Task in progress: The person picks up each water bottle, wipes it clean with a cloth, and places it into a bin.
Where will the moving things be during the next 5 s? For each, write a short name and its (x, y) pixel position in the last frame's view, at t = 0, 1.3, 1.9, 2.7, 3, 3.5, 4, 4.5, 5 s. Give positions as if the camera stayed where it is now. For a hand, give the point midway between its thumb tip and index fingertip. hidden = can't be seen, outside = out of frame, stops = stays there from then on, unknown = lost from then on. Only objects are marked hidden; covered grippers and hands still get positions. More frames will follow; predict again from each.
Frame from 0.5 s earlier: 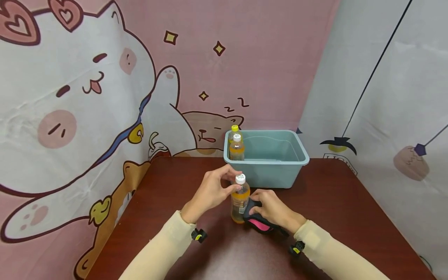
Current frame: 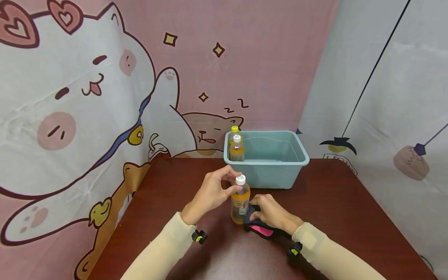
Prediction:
dark gray and pink cloth: (258, 223) (256, 201) (258, 209) (257, 225) (257, 224) (258, 213) (253, 203) (253, 203) (257, 209)
right hand: (253, 211) (251, 189) (254, 197) (252, 216) (252, 213) (252, 201) (249, 188) (249, 189) (253, 197)

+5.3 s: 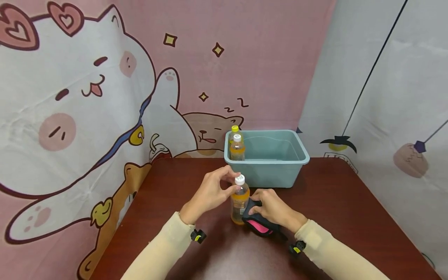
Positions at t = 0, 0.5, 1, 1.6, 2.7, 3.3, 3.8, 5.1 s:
white-capped bottle of amber drink: (239, 201) (240, 201) (240, 202) (239, 202) (239, 202) (237, 179) (246, 146) (255, 146)
dark gray and pink cloth: (257, 219) (257, 225) (257, 223) (259, 206) (257, 200) (265, 200) (270, 205) (276, 210)
left hand: (243, 185) (244, 185) (243, 185) (244, 185) (246, 184) (244, 157) (247, 116) (263, 130)
right hand: (252, 208) (252, 215) (252, 212) (253, 194) (252, 188) (263, 189) (266, 192) (274, 197)

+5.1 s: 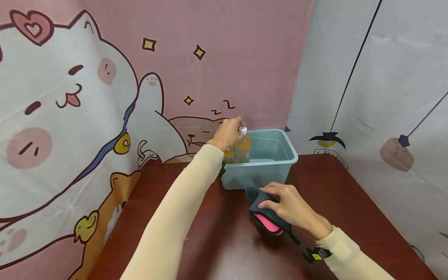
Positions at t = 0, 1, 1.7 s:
dark gray and pink cloth: (265, 212) (272, 213) (287, 207)
left hand: (250, 131) (251, 141) (239, 140)
right hand: (262, 200) (269, 199) (283, 193)

